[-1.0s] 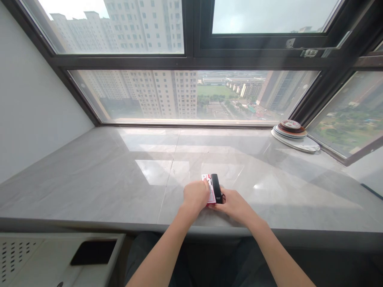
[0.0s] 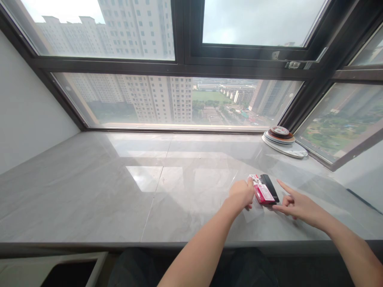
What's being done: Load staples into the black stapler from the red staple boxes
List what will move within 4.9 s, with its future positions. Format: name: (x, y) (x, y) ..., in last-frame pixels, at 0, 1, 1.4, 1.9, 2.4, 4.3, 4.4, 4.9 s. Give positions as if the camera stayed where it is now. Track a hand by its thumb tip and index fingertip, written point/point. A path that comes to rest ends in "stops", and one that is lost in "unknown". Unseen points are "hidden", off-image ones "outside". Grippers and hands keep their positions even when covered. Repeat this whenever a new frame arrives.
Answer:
black stapler: (270, 188) (270, 189) (270, 189) (270, 189) (270, 189) (270, 189) (269, 189) (200, 190)
red staple box: (265, 193) (264, 193) (264, 193) (264, 193) (264, 193) (264, 193) (264, 194) (192, 194)
small white patterned box: (254, 179) (254, 181) (254, 181) (254, 181) (254, 181) (254, 181) (254, 181) (193, 182)
left hand: (253, 181)/(252, 196) (188, 196)/(184, 181) unknown
right hand: (277, 203)/(280, 186) (198, 203)/(203, 185) stops

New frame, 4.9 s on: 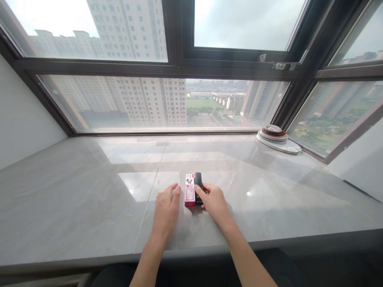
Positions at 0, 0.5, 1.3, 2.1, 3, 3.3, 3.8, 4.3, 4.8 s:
black stapler: (198, 188) (219, 200) (217, 198) (199, 195) (212, 191) stops
red staple box: (190, 193) (176, 190) (165, 183) stops
red staple box: hidden hidden (181, 196) (194, 216) (195, 211) (201, 210) (198, 213) (193, 213) (200, 211)
left hand: (180, 189)/(180, 183) (183, 189)/(174, 179) (167, 201)/(164, 192) (199, 227)/(199, 202) (189, 222)/(192, 209) (190, 221)/(191, 208) (191, 221)/(194, 206) (190, 221)/(193, 205) (187, 217)/(185, 210)
right hand: (199, 186)/(197, 189) (219, 196)/(220, 205) (216, 198)/(218, 195) (198, 198)/(195, 190) (205, 205)/(207, 217) (213, 204)/(218, 212) (197, 194)/(197, 198) (188, 195)/(188, 198) (214, 208)/(215, 211)

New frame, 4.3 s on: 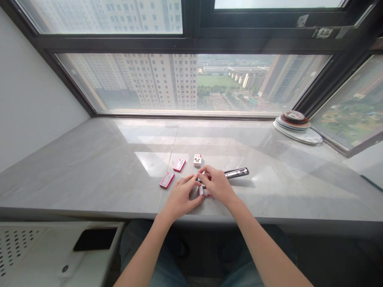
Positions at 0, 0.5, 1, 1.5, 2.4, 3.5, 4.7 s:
black stapler: (224, 175) (224, 175) (224, 175) (212, 174) (212, 174) (173, 174) (160, 169)
red staple box: (205, 191) (210, 190) (212, 190) (212, 190) (182, 178) hidden hidden
small white patterned box: (197, 160) (197, 160) (197, 160) (197, 160) (197, 160) (168, 165) (154, 162)
left hand: (202, 196)/(204, 185) (200, 193)/(198, 188) (208, 188)/(208, 183) (212, 188)/(210, 180) (186, 178)/(186, 166) (168, 174)/(171, 167) (148, 166)/(155, 159)
right hand: (201, 176)/(200, 179) (222, 188)/(223, 191) (239, 184)/(241, 181) (213, 174)/(215, 170) (213, 176)/(213, 172) (171, 190)/(173, 176) (164, 184)/(172, 163)

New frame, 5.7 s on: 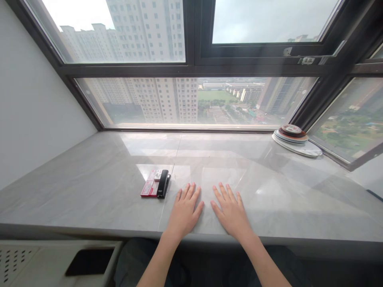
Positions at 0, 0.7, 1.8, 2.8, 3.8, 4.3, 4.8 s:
black stapler: (163, 183) (163, 183) (163, 183) (174, 175) (213, 179) stops
red staple box: (154, 189) (154, 189) (154, 189) (154, 189) (154, 189) (196, 203) (210, 201)

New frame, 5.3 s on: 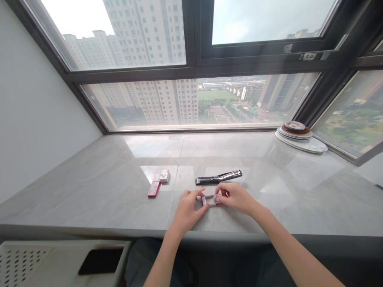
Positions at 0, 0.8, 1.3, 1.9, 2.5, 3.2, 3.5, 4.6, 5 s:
black stapler: (218, 178) (219, 178) (222, 187) (223, 187) (209, 189) (225, 192) (217, 193) stops
red staple box: (154, 189) (154, 189) (154, 189) (154, 189) (154, 189) (154, 189) (154, 189) (210, 201) (209, 201)
red staple box: (211, 200) (215, 204) (217, 203) (217, 203) (217, 203) (205, 200) (209, 198) (210, 211) (210, 211)
left hand: (206, 206)/(207, 189) (204, 186)/(201, 179) (208, 195)/(206, 189) (208, 195)/(206, 189) (208, 196)/(206, 188) (204, 208)/(210, 188) (209, 208)/(210, 186) (215, 215)/(214, 197) (182, 179)/(183, 168)
right hand: (220, 197)/(218, 198) (214, 205)/(212, 205) (208, 190)/(207, 189) (230, 191)/(228, 191) (212, 190)/(211, 186) (224, 187)/(222, 184) (216, 189)/(216, 185) (218, 192)/(217, 188) (218, 192)/(218, 188)

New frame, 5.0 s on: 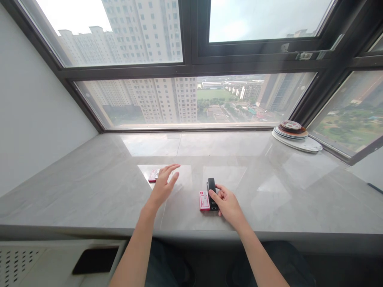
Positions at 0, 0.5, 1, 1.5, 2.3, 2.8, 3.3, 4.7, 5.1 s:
black stapler: (212, 195) (211, 194) (213, 195) (212, 193) (212, 193) (263, 185) (279, 184) stops
red staple box: (153, 177) (160, 198) (205, 198) (205, 197) (205, 198) (260, 191) (275, 188) stops
small white patterned box: (160, 173) (160, 173) (160, 173) (161, 175) (203, 183) (251, 175) (262, 173) stops
left hand: (176, 178)/(178, 167) (165, 203)/(166, 189) (210, 211)/(209, 190) (162, 171)/(160, 172) (202, 183)/(201, 181) (252, 182)/(249, 174) (264, 176)/(251, 169) (197, 199)/(198, 184) (197, 199)/(198, 184)
right hand: (212, 191)/(213, 187) (212, 191)/(213, 187) (212, 191)/(212, 187) (210, 210)/(218, 189) (209, 212)/(207, 192) (262, 202)/(260, 196) (285, 199)/(283, 181) (213, 199)/(212, 183) (212, 198)/(212, 183)

